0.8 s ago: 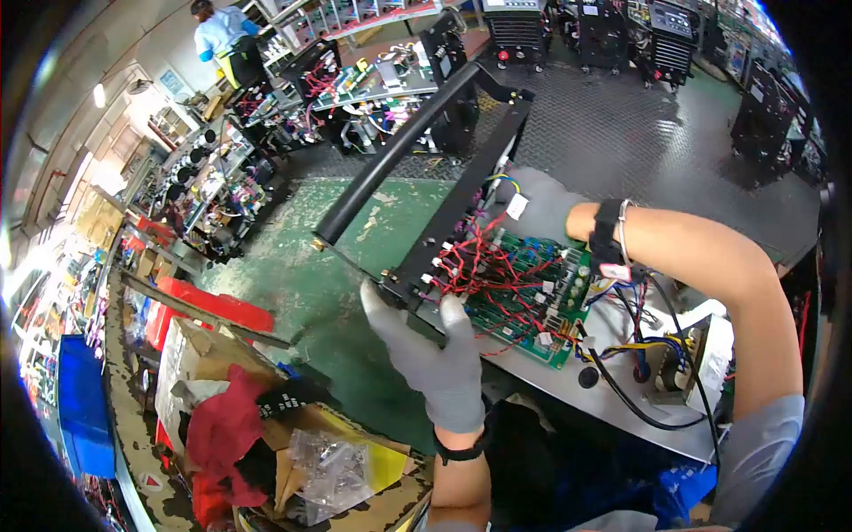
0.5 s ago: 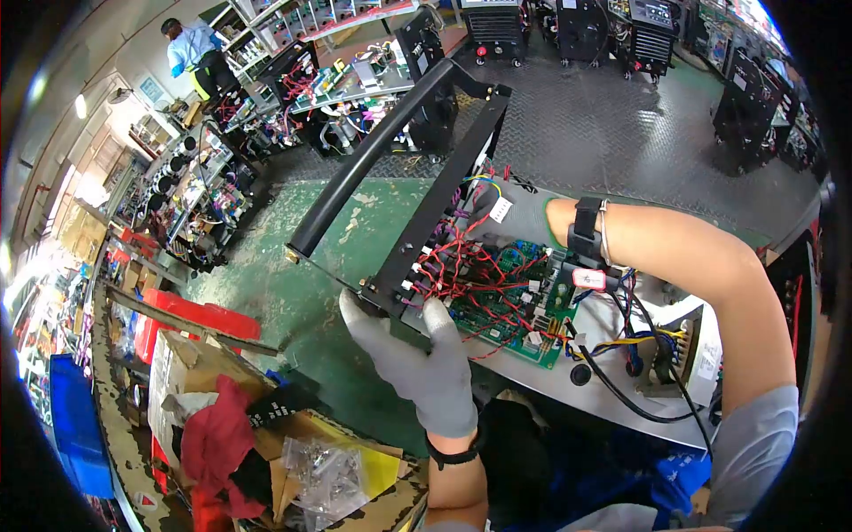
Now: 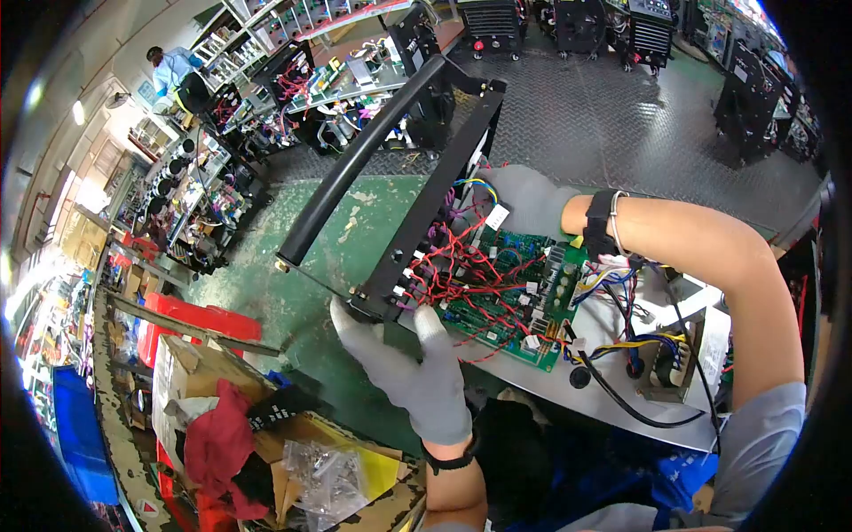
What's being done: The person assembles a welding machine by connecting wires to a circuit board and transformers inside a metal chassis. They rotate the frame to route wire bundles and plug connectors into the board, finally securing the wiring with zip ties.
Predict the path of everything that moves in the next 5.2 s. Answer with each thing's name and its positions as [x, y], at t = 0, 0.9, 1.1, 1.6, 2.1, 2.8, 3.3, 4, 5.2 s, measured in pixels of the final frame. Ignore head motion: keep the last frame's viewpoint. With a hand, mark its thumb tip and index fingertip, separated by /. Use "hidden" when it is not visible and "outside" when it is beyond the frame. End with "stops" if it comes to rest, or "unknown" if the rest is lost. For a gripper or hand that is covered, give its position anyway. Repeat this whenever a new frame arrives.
red and black twisted wire with connector: [490, 170] [508, 181] [504, 182] [504, 179] [510, 181] [490, 175] [489, 178] [486, 185] [483, 179]
left hand: [421, 314]/[340, 299] [423, 313]/[341, 297] [423, 313]/[339, 300] [423, 315]/[338, 297] [415, 315]/[340, 299] [414, 316]/[339, 301] [415, 314]/[341, 294] [433, 296]/[353, 287] [421, 309]/[343, 295]
right hand: [481, 219]/[481, 189] [538, 202]/[542, 198] [530, 220]/[542, 219] [520, 214]/[527, 226] [529, 212]/[525, 208] [502, 171]/[492, 163] [503, 179]/[489, 174] [502, 179]/[488, 181] [498, 184]/[496, 175]

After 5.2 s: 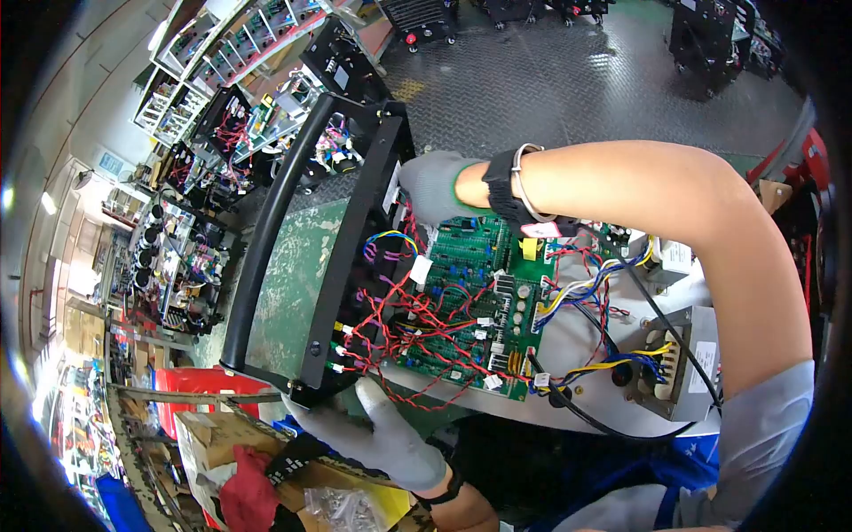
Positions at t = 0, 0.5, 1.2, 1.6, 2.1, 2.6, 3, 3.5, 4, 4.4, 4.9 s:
red and black twisted wire with connector: [406, 217] [409, 230] [406, 235] [407, 235] [401, 241] [408, 215] [408, 215] [408, 215] [408, 215] hidden hidden
red wire with white connector: hidden hidden hidden hidden hidden hidden [430, 313] [437, 315] [463, 283] [407, 226] [398, 240]
left hand: [357, 387]/[286, 386] [359, 385]/[287, 380] [360, 387]/[292, 377] [359, 390]/[293, 374] [365, 387]/[295, 378] [371, 398]/[298, 404] [451, 324]/[446, 313] [451, 328]/[454, 326] [479, 334]/[458, 327] [526, 352]/[494, 339] [526, 344]/[500, 338]
right hand: [428, 213]/[427, 201] [424, 206]/[424, 194] [422, 211]/[425, 197] [427, 211]/[427, 198] [419, 210]/[413, 193] [436, 210]/[440, 195] [435, 313]/[437, 295] [443, 313]/[448, 300] [471, 269]/[472, 248] [428, 218]/[395, 197] [417, 211]/[413, 196]

